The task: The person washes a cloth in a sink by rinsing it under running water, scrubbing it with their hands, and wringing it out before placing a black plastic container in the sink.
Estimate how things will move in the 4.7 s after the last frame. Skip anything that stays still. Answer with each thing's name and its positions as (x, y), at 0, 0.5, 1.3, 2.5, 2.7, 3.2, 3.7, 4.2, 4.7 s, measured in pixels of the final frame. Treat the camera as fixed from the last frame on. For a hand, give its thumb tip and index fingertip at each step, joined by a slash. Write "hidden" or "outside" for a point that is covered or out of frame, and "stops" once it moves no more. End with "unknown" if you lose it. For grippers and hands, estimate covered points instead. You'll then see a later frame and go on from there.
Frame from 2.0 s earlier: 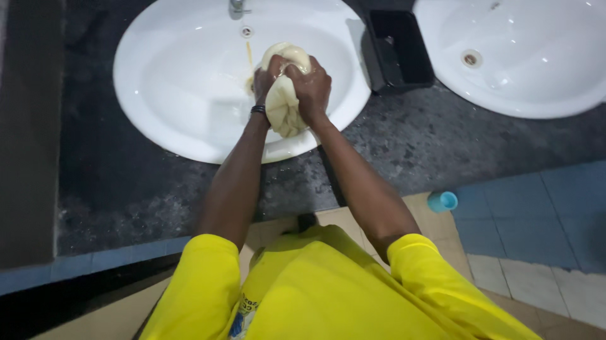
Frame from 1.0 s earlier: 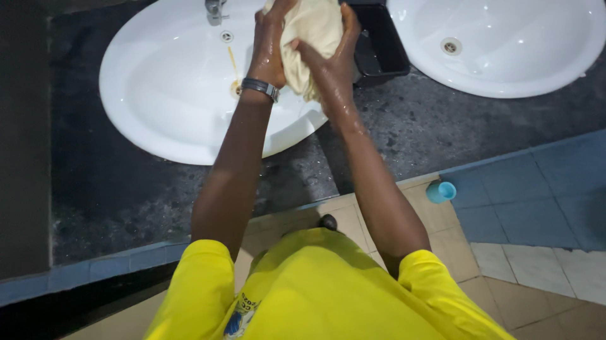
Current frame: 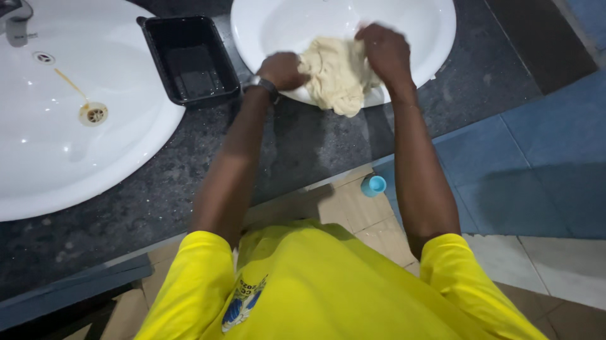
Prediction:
cream cloth: (337, 74) (323, 54) (345, 63) (341, 60) (341, 60) (357, 58) (342, 51) (356, 53) (348, 45)
left hand: (310, 73)/(298, 71) (324, 80)/(315, 84) (278, 37)/(280, 37) (262, 47)/(275, 21) (262, 48)/(277, 24) (298, 64)/(291, 71) (315, 70)/(305, 77) (310, 70)/(305, 73) (312, 70)/(304, 69)
right hand: (359, 37)/(357, 39) (332, 68)/(342, 31) (361, 72)/(338, 57) (303, 79)/(295, 75) (304, 80)/(293, 77) (333, 76)/(322, 60) (329, 81)/(322, 49) (353, 80)/(336, 53) (339, 76)/(324, 48)

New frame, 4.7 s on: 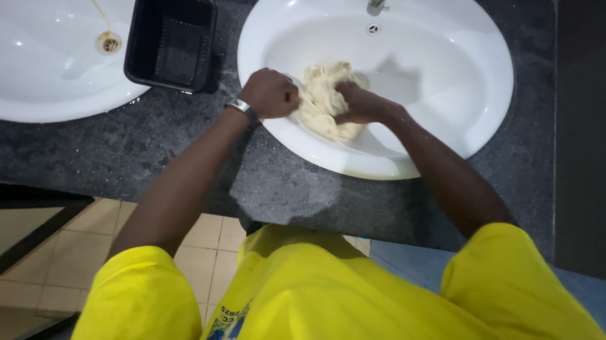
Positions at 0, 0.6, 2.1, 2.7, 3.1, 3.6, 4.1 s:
cream cloth: (329, 99) (396, 85) (396, 85) (313, 77) (329, 118) (301, 88) (358, 122)
chrome faucet with lever: (376, 7) outside (396, 7) stops
left hand: (300, 105)/(296, 99) (374, 77)/(362, 27) (385, 55)/(390, 23) (292, 69)/(294, 46) (286, 79)/(295, 48) (262, 68)/(279, 48) (251, 69)/(271, 50)
right hand: (335, 123)/(336, 88) outside (403, 13)/outside (296, 99)/(319, 57) (331, 136)/(340, 92) (299, 102)/(310, 62) (307, 115)/(300, 104)

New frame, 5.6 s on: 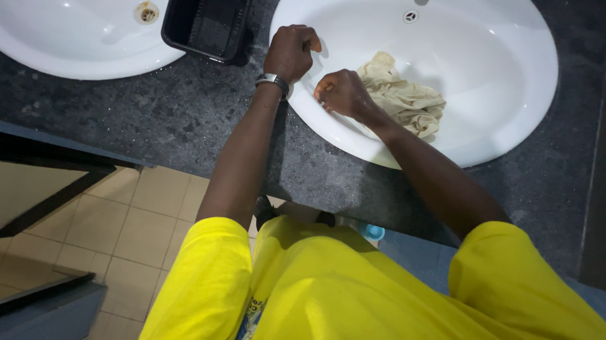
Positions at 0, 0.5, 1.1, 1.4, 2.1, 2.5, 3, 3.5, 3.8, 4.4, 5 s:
cream cloth: (400, 98) (400, 98) (322, 19) (328, 32) (388, 0) outside (306, 10) (416, 114) (366, 89) (404, 128) (394, 110)
left hand: (303, 44)/(317, 46) (301, 37)/(320, 38) (288, 4)/outside (302, 0)/outside (334, 65)/(333, 38) (312, 59)/(327, 46) (297, 5)/outside (323, 44)/(326, 19) (320, 51)/(329, 31) (316, 60)/(333, 36) (325, 62)/(333, 47)
right hand: (319, 92)/(317, 94) (370, 113)/(377, 74) (298, 30)/(336, 2) (302, 44)/(322, 11) outside (326, 22)/outside (303, 28)/outside (394, 132)/(406, 104) (350, 106)/(360, 81) (374, 128)/(390, 120) (378, 112)/(380, 105)

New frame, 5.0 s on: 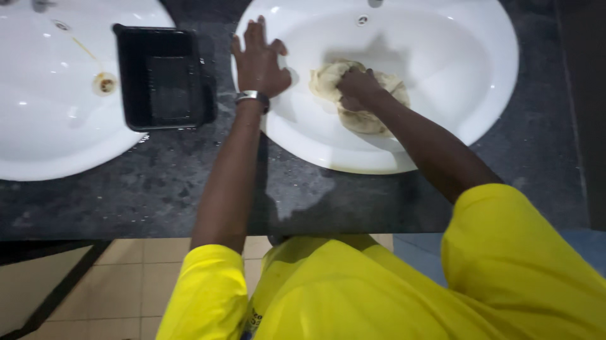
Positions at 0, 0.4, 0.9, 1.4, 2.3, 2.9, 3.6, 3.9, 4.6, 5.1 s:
cream cloth: (358, 96) (388, 91) (372, 85) (347, 84) (344, 102) (359, 115) (334, 118) (297, 111) (370, 157) hidden
left hand: (280, 73)/(282, 56) (286, 72)/(291, 59) (276, 71)/(283, 50) (274, 75)/(279, 48) (296, 76)/(296, 55) (289, 78)/(294, 57) (293, 74)/(302, 64) (296, 68)/(299, 56) (375, 98)/(361, 100) (458, 127)/(445, 126)
right hand: (346, 102)/(346, 95) (366, 92)/(373, 82) (353, 88)/(355, 82) (336, 77)/(342, 67) (333, 95)/(339, 86) (343, 111)/(349, 102) (320, 118)/(323, 99) (286, 106)/(285, 91) (347, 162)/(355, 125) unknown

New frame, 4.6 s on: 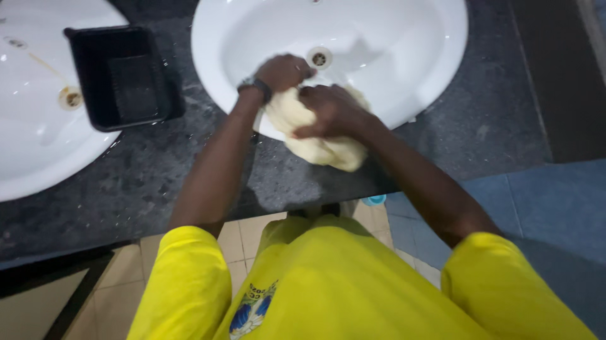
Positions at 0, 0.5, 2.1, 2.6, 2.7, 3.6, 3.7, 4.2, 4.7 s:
cream cloth: (320, 127) hidden hidden outside outside outside outside outside outside
left hand: (317, 70)/(307, 75) (403, 89)/(393, 91) (349, 8)/outside (367, 11)/outside outside outside outside outside outside

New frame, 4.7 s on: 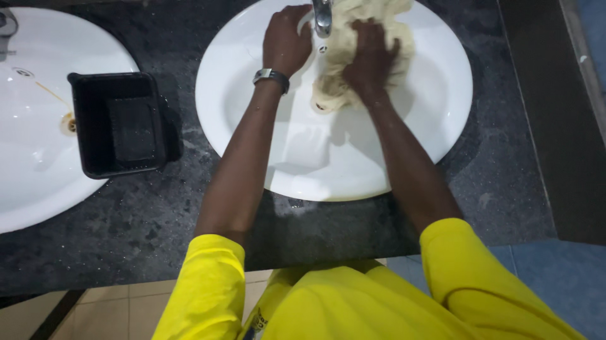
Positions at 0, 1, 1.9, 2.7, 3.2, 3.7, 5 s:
cream cloth: (365, 52) (314, 53) (250, 85) (254, 104) (274, 80) (255, 79) (304, 56)
left hand: (309, 27)/(311, 4) (276, 105)/(273, 72) (215, 55)/(180, 31) (194, 53)/(204, 46) (201, 60)/(209, 51) (215, 69)/(217, 47) (239, 62)/(223, 39)
right hand: (349, 67)/(356, 25) (323, 74)/(315, 37) (212, 74)/(212, 62) (241, 108)/(236, 69) (262, 81)/(274, 66) (242, 83)/(250, 73) (302, 39)/(310, 8)

